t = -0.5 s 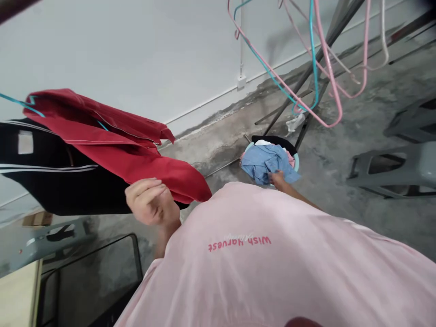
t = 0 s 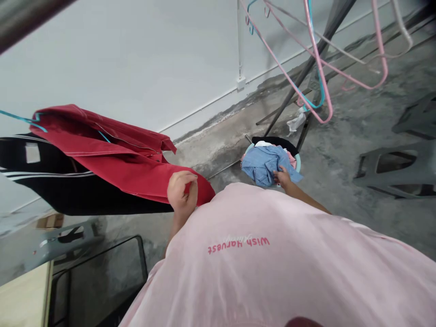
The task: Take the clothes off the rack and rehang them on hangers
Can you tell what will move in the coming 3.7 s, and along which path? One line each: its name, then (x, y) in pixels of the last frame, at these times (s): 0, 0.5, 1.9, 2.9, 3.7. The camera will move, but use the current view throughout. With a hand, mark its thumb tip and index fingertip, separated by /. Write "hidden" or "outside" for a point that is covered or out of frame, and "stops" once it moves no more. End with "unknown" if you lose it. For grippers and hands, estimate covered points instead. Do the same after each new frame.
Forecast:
blue checked shirt: (267, 165) (263, 166) (195, 224) (178, 195) (297, 163)
left hand: (194, 179)/(197, 180) (207, 176)/(207, 175) (203, 189)/(203, 189) (144, 172)/(143, 170) (159, 168)/(161, 169)
right hand: (274, 169)/(275, 169) (267, 159)/(266, 153) (222, 184)/(209, 174) (232, 155)/(234, 156) (395, 118)/(381, 136)

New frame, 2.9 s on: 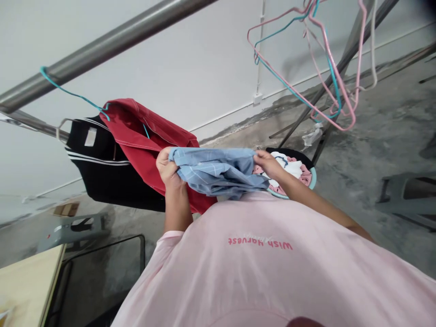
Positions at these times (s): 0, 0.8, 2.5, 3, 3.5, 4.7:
blue checked shirt: (217, 171) (322, 157) (203, 184) (203, 187) (217, 183) (214, 171)
pink hanger: (313, 68) (313, 68) (313, 68) (312, 44) (290, 70) (250, 177)
left hand: (179, 157)/(178, 156) (184, 161)/(186, 162) (181, 168)/(189, 167) (183, 172)/(190, 171) (200, 168)/(203, 169) (198, 148)/(195, 145)
right hand: (252, 156)/(252, 158) (417, 115)/(405, 130) (325, 111)/(337, 93) (324, 98)/(320, 91) (300, 145)/(299, 141) (265, 181)/(261, 182)

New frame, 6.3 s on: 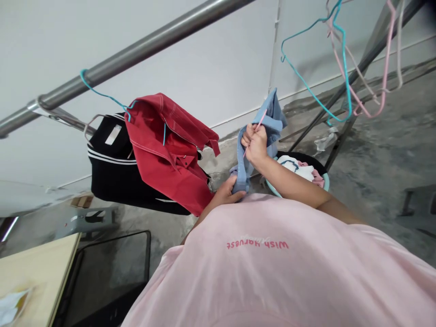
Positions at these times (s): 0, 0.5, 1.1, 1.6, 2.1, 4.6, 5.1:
blue checked shirt: (262, 136) (249, 163) (250, 154) (253, 157) (249, 164) (190, 139) (190, 139)
pink hanger: (256, 132) (259, 135) (268, 135) (272, 132) (243, 142) (160, 89) (160, 89)
left hand: (249, 195)/(249, 182) (223, 178)/(223, 170) (227, 175)/(220, 164) (234, 181)/(226, 180) (235, 180)/(234, 179) (237, 192)/(240, 192) (243, 187)/(246, 188)
right hand: (246, 119)/(255, 130) (257, 114)/(262, 133) (271, 112)/(272, 132) (283, 107)/(275, 131) (240, 142)/(244, 141) unknown

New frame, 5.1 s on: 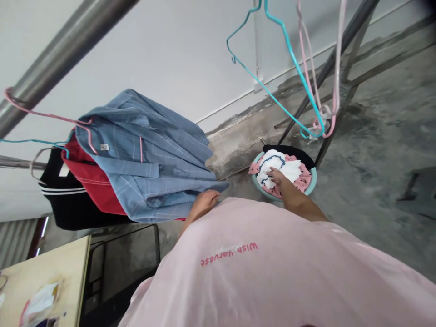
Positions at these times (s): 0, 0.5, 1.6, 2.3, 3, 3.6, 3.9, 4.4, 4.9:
white top with blue trim: hidden hidden (226, 178) (227, 191) (199, 210) (201, 213) (199, 207) (196, 203) (201, 203)
teal hanger: (276, 73) (276, 73) (276, 73) (276, 73) (276, 73) (253, 53) (249, 152) (269, 172) hidden
left hand: (217, 198)/(221, 197) (219, 194)/(223, 188) (191, 178)/(187, 171) (197, 182)/(197, 181) (204, 198)/(203, 196) (202, 200)/(205, 198) (201, 194)/(206, 190) (198, 188)/(204, 183) (175, 180)/(180, 176)

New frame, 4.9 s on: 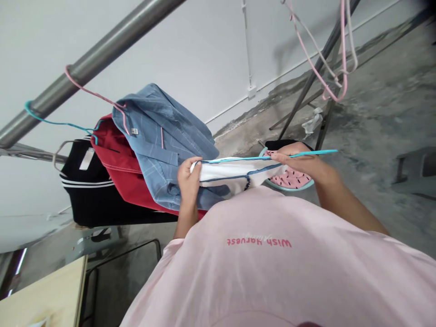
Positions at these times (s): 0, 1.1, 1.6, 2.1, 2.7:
white top with blue trim: (235, 173) (247, 162) (251, 166) (264, 176) (271, 169)
teal hanger: hidden (286, 148) (279, 150) (261, 140) (231, 124)
left hand: (200, 162)/(203, 159) (233, 166)/(222, 149) (224, 157)/(225, 158) (239, 160)/(237, 162) (205, 158)/(196, 148)

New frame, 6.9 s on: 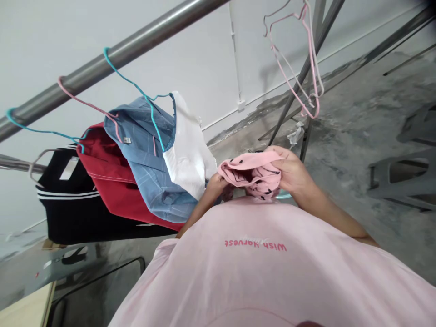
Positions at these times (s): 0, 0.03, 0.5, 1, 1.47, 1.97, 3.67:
pink garment with black pattern: (252, 174) (253, 176) (257, 182) (239, 194) (233, 196) (228, 186) (249, 183)
pale pink thin hanger: (298, 59) (298, 59) (298, 59) (298, 59) (294, 45) (281, 134) (261, 178)
right hand: (267, 162)/(268, 159) (265, 165)/(266, 162) (268, 170)/(267, 165) (314, 84)/(335, 56) (308, 59)/(307, 57) (267, 149)/(272, 138) (258, 175)/(271, 181)

